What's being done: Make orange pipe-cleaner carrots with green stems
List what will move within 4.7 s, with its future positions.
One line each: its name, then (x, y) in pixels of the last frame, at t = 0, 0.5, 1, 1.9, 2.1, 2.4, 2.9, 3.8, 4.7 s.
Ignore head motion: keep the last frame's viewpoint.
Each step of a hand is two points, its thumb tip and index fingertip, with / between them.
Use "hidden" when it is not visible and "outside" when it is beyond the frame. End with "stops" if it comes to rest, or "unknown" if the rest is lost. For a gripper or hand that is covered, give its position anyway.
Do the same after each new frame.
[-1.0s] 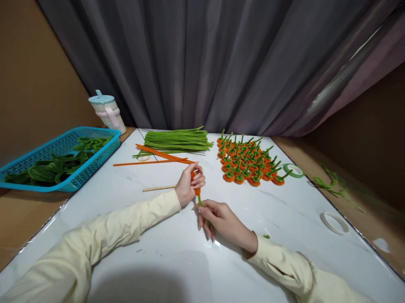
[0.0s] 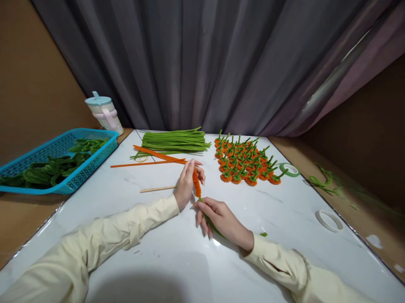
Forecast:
orange pipe-cleaner coil: (196, 183) (198, 184) (199, 184) (197, 182) (200, 184) (199, 184) (201, 184) (197, 189) (198, 194)
green pipe cleaner: (210, 223) (211, 223) (211, 226) (209, 220) (211, 221) (211, 220) (213, 220) (249, 211) (250, 208)
left hand: (195, 161)/(201, 166) (201, 166)/(203, 169) (203, 165)/(206, 170) (198, 164)/(205, 171) (199, 166)/(206, 173) (197, 165)/(204, 172) (197, 165)/(205, 174) (183, 194)/(175, 204) (186, 195)/(177, 201)
right hand: (198, 202)/(194, 210) (199, 201)/(195, 209) (198, 200)/(198, 212) (199, 201)/(197, 213) (199, 200)/(199, 215) (200, 199)/(197, 210) (202, 197)/(198, 206) (218, 200)/(210, 191) (217, 203)/(208, 189)

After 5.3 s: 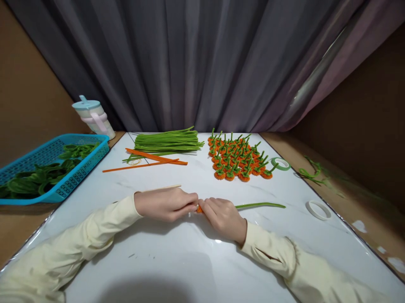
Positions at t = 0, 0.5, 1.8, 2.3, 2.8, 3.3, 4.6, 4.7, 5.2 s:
orange pipe-cleaner coil: (199, 208) (203, 210) (199, 212) (194, 211) (199, 200) (193, 203) (187, 205) (184, 201) (186, 176)
green pipe cleaner: (239, 207) (239, 206) (236, 208) (232, 204) (240, 203) (205, 200) (204, 203) (203, 199) (202, 177)
left hand: (196, 209)/(190, 216) (185, 201)/(180, 207) (196, 212)/(186, 217) (203, 207)/(202, 203) (203, 203)/(201, 210) (206, 196)/(202, 209) (201, 201)/(193, 211) (198, 198)/(193, 207) (201, 170)/(190, 178)
right hand: (202, 208)/(199, 205) (197, 213)/(198, 200) (196, 215)/(197, 209) (198, 210)/(198, 206) (204, 202)/(204, 201) (207, 202)/(202, 198) (204, 206)/(201, 197) (204, 203)/(202, 195) (205, 184)/(206, 189)

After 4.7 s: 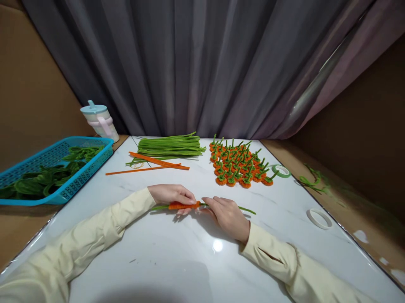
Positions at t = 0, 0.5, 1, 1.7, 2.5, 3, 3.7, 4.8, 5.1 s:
orange pipe-cleaner coil: (184, 206) (187, 181) (180, 174) (177, 175) (181, 174) (177, 178) (182, 172) (181, 174) (185, 177)
green pipe cleaner: (203, 205) (203, 182) (196, 176) (193, 180) (196, 178) (195, 181) (195, 178) (199, 173) (204, 175)
left hand: (198, 204)/(193, 212) (202, 175)/(191, 183) (196, 169)/(191, 176) (190, 169)/(185, 181) (193, 169)/(190, 174) (189, 178)/(185, 180) (195, 165)/(188, 171) (198, 162)/(192, 169) (201, 165)/(198, 176)
right hand: (204, 209)/(203, 201) (206, 190)/(206, 195) (192, 192)/(196, 194) (194, 193)/(201, 195) (201, 187)/(203, 190) (202, 187)/(205, 190) (193, 190)/(190, 196) (198, 203)/(183, 197) (193, 193)/(187, 194)

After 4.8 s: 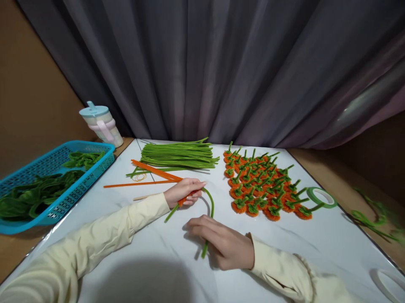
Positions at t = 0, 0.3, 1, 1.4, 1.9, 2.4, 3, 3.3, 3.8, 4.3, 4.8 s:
orange pipe-cleaner coil: (187, 197) (192, 202) (184, 204) (190, 211) (188, 211) (187, 208) (197, 196) (204, 192) (201, 188) stops
green pipe cleaner: (211, 199) (217, 202) (210, 209) (216, 224) (216, 207) (216, 200) (215, 189) (219, 187) (220, 184) stops
left hand: (210, 184)/(201, 190) (213, 188)/(209, 201) (206, 204)/(201, 208) (208, 212)/(208, 220) (215, 205)/(203, 211) (214, 192)/(207, 197) (211, 179)/(206, 187) (213, 176)/(207, 184) (207, 173)/(204, 181) stops
right hand: (208, 245)/(188, 236) (201, 230)/(194, 228) (215, 239)/(206, 253) (229, 228)/(214, 237) (197, 240)/(194, 246) (198, 227)/(197, 230) (202, 218)/(203, 230) (208, 212)/(209, 221) (212, 211)/(204, 202) (211, 215)/(204, 210) (212, 208)/(206, 203)

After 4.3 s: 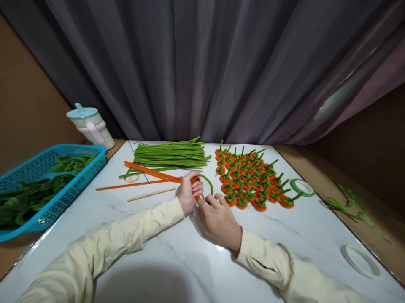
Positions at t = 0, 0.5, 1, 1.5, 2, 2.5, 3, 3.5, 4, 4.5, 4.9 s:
green pipe cleaner: (209, 182) (210, 180) (215, 174) (211, 179) (213, 178) (210, 178) (208, 178) (207, 179) (208, 176) stops
left hand: (200, 172)/(197, 180) (198, 171)/(195, 179) (205, 172)/(201, 178) (199, 178)/(203, 186) (199, 178)/(200, 184) stops
right hand: (204, 209)/(197, 205) (205, 203)/(199, 199) (209, 199)/(204, 196) (207, 200)/(203, 196) (206, 199)/(204, 195) (206, 199)/(203, 196) (204, 198)/(200, 198) (205, 200)/(198, 194) stops

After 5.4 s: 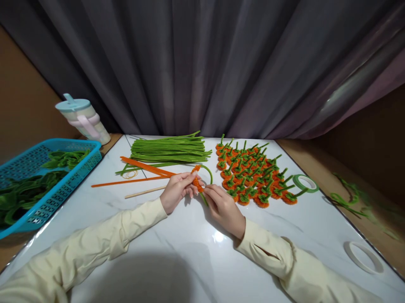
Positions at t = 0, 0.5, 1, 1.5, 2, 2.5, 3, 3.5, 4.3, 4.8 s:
green pipe cleaner: (209, 172) (209, 174) (210, 173) (211, 174) (211, 173) (212, 172) (215, 176) (213, 174) (218, 186) (210, 192)
left hand: (198, 172)/(200, 179) (195, 168)/(198, 176) (197, 173)/(200, 180) (197, 175)/(202, 181) (199, 177)/(203, 184) (200, 175)/(202, 184) (200, 176)/(204, 190) (196, 170)/(200, 183) (202, 179)/(204, 191) (198, 177)/(198, 189)
right hand: (205, 195)/(199, 194) (206, 197)/(201, 199) (204, 197)/(199, 197) (205, 197)/(198, 195) (203, 197)/(196, 195) (203, 195)/(197, 194) (204, 195)/(198, 198) (204, 197)/(198, 194) (204, 207)/(196, 202) (207, 195)/(208, 184)

